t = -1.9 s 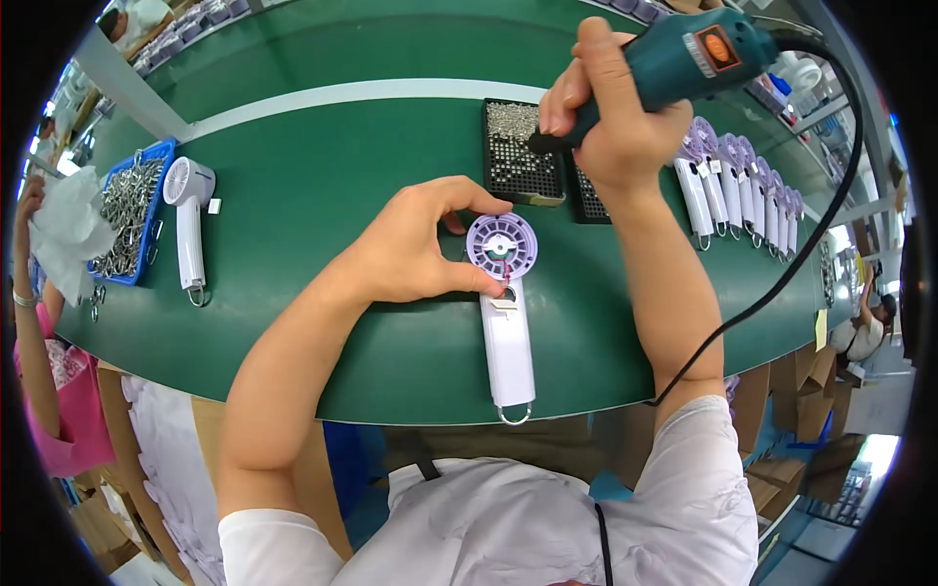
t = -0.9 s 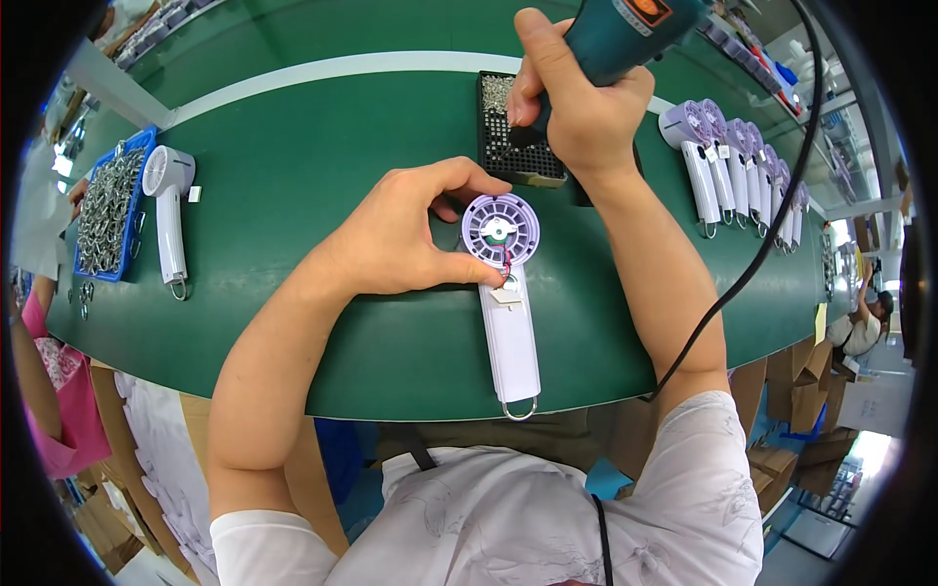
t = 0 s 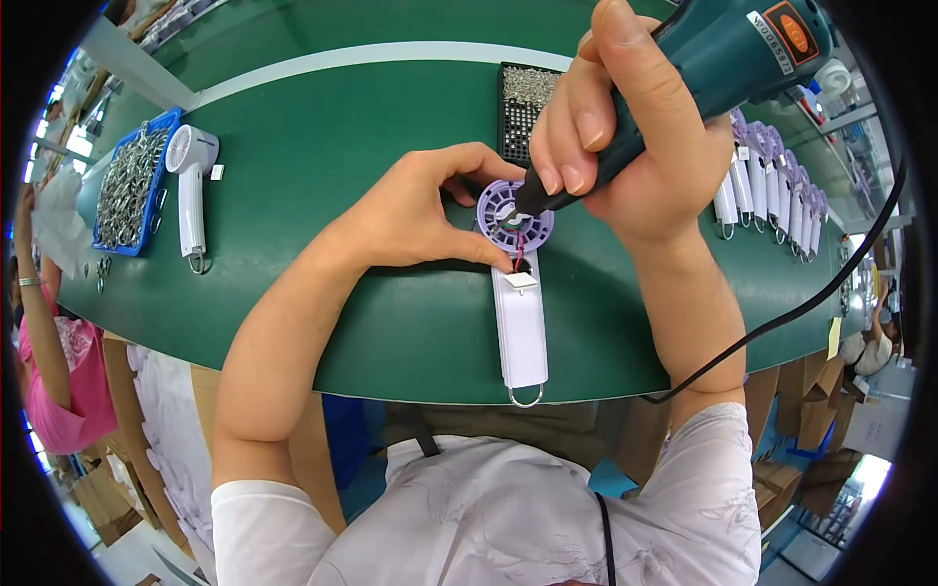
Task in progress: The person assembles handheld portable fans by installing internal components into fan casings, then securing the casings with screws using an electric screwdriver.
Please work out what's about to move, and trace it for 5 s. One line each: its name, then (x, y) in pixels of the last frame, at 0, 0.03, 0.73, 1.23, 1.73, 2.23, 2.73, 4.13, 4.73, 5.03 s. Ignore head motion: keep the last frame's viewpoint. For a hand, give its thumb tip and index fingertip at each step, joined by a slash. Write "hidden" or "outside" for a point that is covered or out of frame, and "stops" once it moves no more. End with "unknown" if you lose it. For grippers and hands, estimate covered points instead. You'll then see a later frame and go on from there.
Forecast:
teal electric screwdriver: (689, 81) (687, 81) (519, 69) (819, 181) (765, 145) (763, 141) (780, 159) (703, 118) (663, 50) (655, 51)
white and purple handheld fan: (519, 289) (518, 289) (511, 286) (523, 285) (522, 289) (525, 288) (535, 293) (563, 301) (551, 298) (550, 299)
left hand: (508, 267)/(514, 182) (508, 267)/(513, 182) (496, 253)/(483, 118) (510, 268)/(523, 183) (505, 281)/(517, 190) (506, 282)/(521, 190) (525, 284)/(530, 191) (560, 292)/(553, 211) (543, 287)/(538, 207) (538, 286)/(533, 210)
right hand: (603, 5)/(580, 47) (600, 6)/(578, 47) (379, 155)/(416, 138) (776, 119)/(754, 108) (733, 102)/(714, 101) (724, 105)/(706, 104) (756, 112)/(736, 106) (603, 96)/(598, 116) (608, 6)/(597, 21) (595, 6)/(592, 29)

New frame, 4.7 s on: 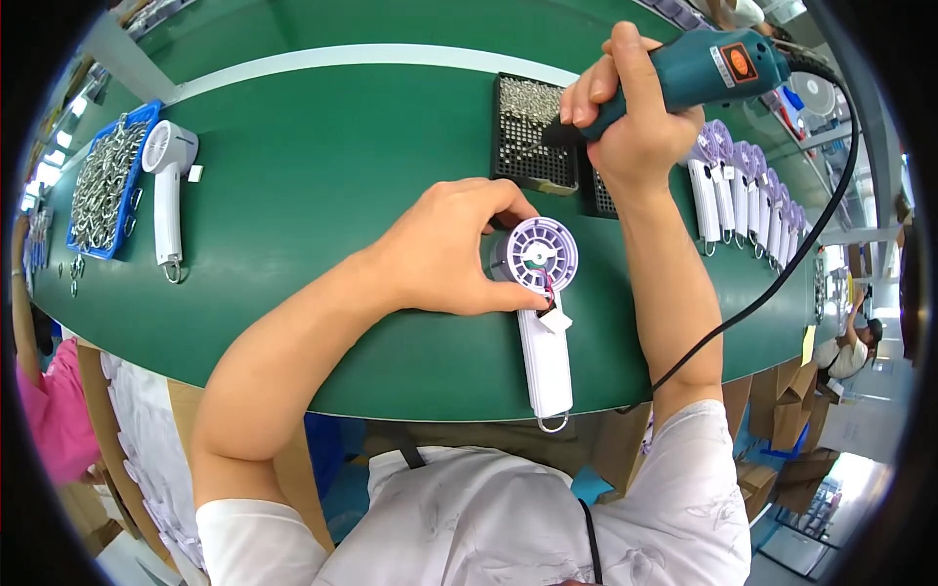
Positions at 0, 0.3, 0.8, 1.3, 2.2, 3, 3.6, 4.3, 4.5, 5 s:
teal electric screwdriver: (674, 81) (665, 80) (628, 58) (779, 179) (757, 221) (696, 176) (559, 363) (783, 355) (797, 306) (796, 260)
white and purple handheld fan: (542, 316) (540, 318) (539, 313) (530, 299) (534, 301) (522, 294) (538, 275) (781, 335) (794, 291) (794, 240)
left hand: (535, 305)/(531, 225) (530, 305)/(526, 228) (532, 300)/(528, 220) (519, 286)/(505, 206) (518, 289)/(508, 215) (514, 283)/(503, 217) (518, 264)/(498, 202) (478, 206)/(475, 190) (468, 214)/(460, 203) (504, 230)/(489, 222)
right hand: (625, 30)/(611, 45) (611, 29)/(605, 52) (551, 31)/(556, 48) (769, 107)/(738, 109) (743, 154)/(718, 145) (585, 167)/(597, 175) (540, 377)/(579, 331) (770, 360)/(775, 367) (786, 314)/(787, 328) (794, 266)/(800, 278)

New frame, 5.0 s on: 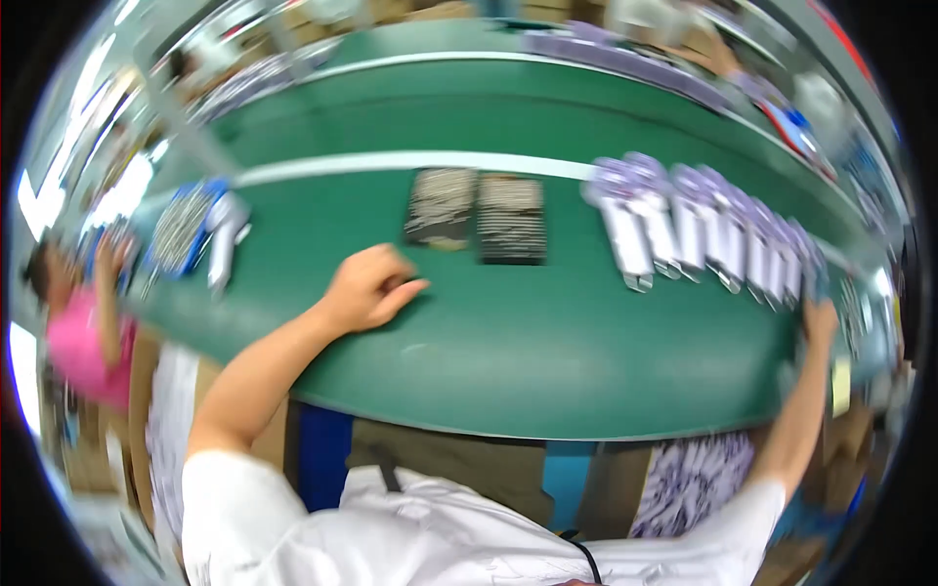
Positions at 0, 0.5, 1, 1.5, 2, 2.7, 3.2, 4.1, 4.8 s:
teal electric screwdriver: (815, 290) (829, 338) (535, 245) (417, 236) (408, 285) (371, 352) (345, 381) (336, 369) (330, 415)
white and purple handheld fan: (224, 237) (214, 228) (245, 217) (321, 191) (305, 263) (325, 293) (317, 316) (323, 307) (319, 346)
left hand: (426, 286)/(411, 279) (256, 214)/(244, 225) (240, 218)/(256, 224) (337, 228)/(361, 198) (353, 299)/(366, 252) (347, 281)/(382, 253) (338, 306)/(376, 283) (349, 322)/(373, 287) (355, 367)/(375, 315)
right hand: (813, 298)/(824, 310) (820, 314)/(820, 299) (472, 248)/(467, 216) (366, 278)/(394, 242) (401, 300)/(386, 255) (400, 322)/(371, 268) (365, 337)/(359, 294) (369, 332)/(355, 287) (364, 363)/(345, 321)

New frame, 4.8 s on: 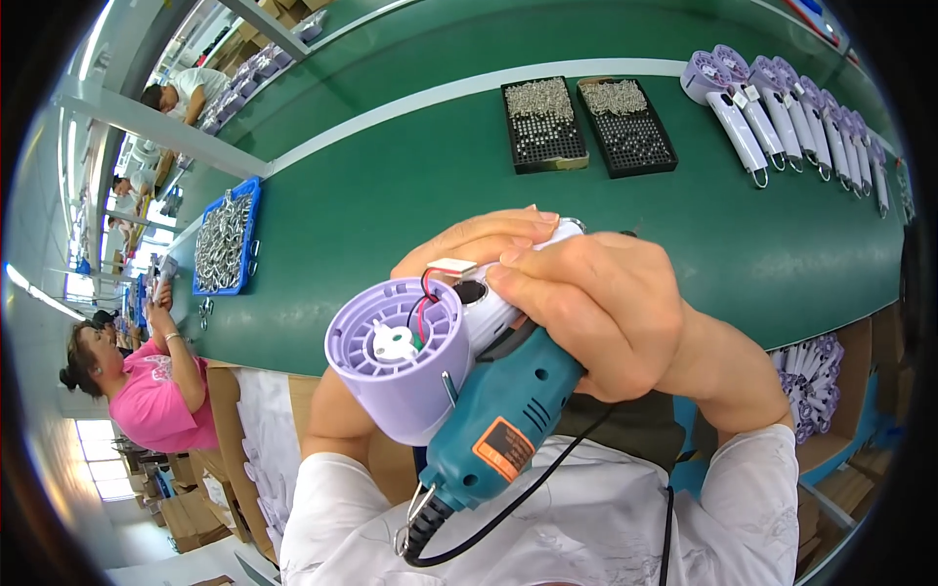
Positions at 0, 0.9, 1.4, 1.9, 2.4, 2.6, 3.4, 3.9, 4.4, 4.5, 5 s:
teal electric screwdriver: (513, 403) (542, 301) (545, 208) (573, 158) (646, 45) outside (559, 37) (535, 35) (565, 42) (564, 43) (523, 78)
white and purple handheld fan: (469, 315) (384, 224) (422, 156) (448, 149) (434, 152) (454, 152) (460, 162) stops
left hand: (530, 329)/(548, 254) (464, 255)/(464, 192) (473, 169)/(486, 176) (508, 181)/(503, 175) (470, 165)/(479, 169) (482, 171)/(490, 176) (486, 185)/(493, 187) (488, 185)/(495, 187) (482, 175)/(490, 183) stops
right hand: (533, 320)/(512, 270) (540, 248)/(531, 191) (537, 237)/(524, 176) (535, 216)/(541, 183) (570, 29)/(571, 61) outside (503, 15)/(509, 42) (476, 43)/(486, 51) (535, 7)/(503, 30) (550, 0)/(498, 27) (523, 33)/(456, 70)

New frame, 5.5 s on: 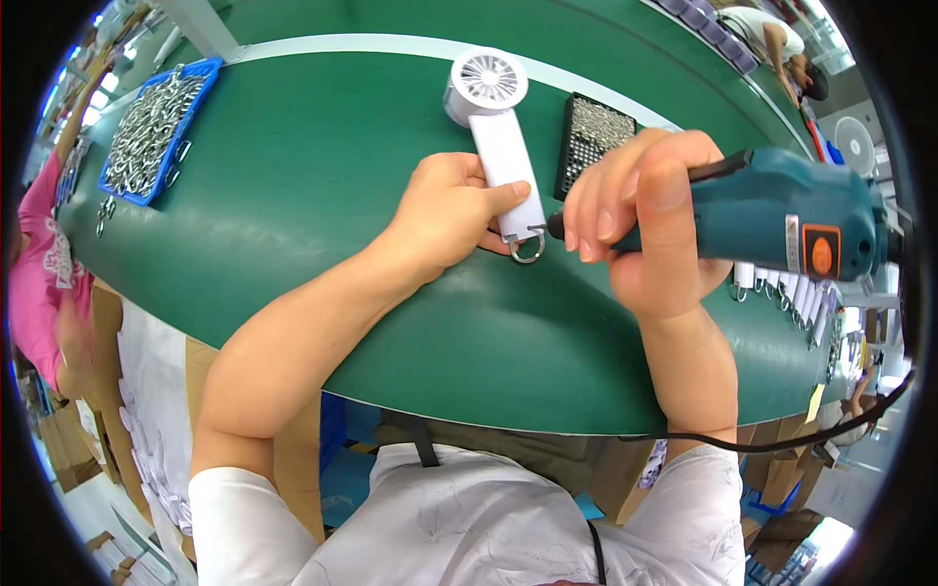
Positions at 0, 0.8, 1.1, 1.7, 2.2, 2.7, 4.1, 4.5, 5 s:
teal electric screwdriver: (733, 217) (807, 266) (673, 255) (616, 244) (615, 243) (823, 220) (742, 137) (768, 158) (776, 235)
white and purple handheld fan: (500, 145) (494, 121) (454, 264) (517, 327) (516, 327) (544, 341) (558, 343) stops
left hand: (527, 184)/(522, 190) (514, 186)/(473, 167) (433, 310)/(411, 291) (492, 285)/(504, 194) (509, 293)/(556, 213) (544, 318)/(574, 237) (556, 322)/(582, 242) stops
right hand: (665, 170)/(636, 191) (817, 208)/(791, 191) (635, 244)/(619, 238) (580, 249)/(576, 256) (578, 247)/(581, 271) (826, 141)/(789, 172) (711, 82)/(699, 120) (758, 103)/(731, 106) (807, 143)/(747, 151)

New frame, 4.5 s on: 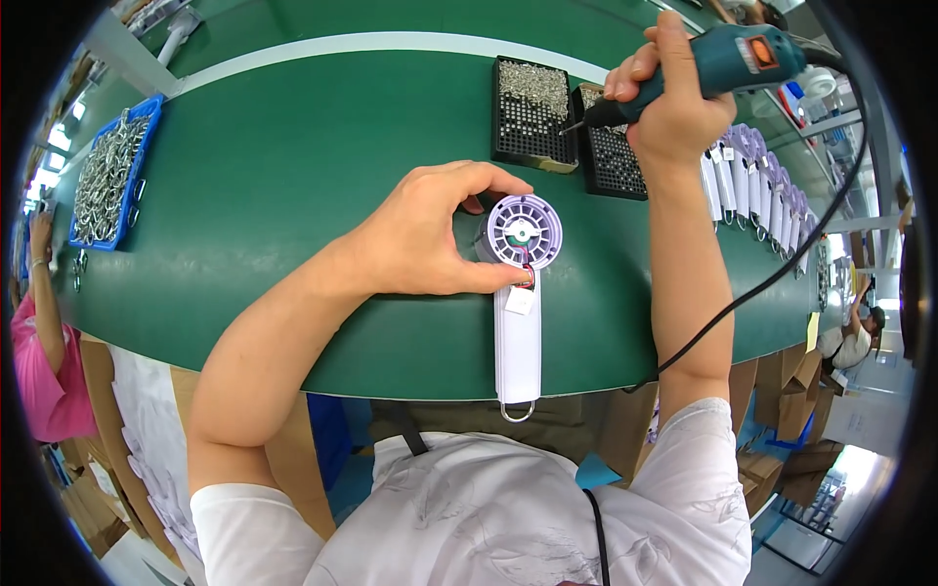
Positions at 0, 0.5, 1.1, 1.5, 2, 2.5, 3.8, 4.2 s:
teal electric screwdriver: (701, 73) (711, 130) (686, 137) (653, 151) (824, 170) (762, 183) (782, 180) (766, 197)
right hand: (677, 20)/(652, 30) (722, 31)/(654, 50) (637, 73)/(583, 109) (537, 140)/(550, 154) (834, 135)/(790, 110) (755, 140)/(733, 135) (806, 126)/(769, 113) (768, 138)/(710, 120)

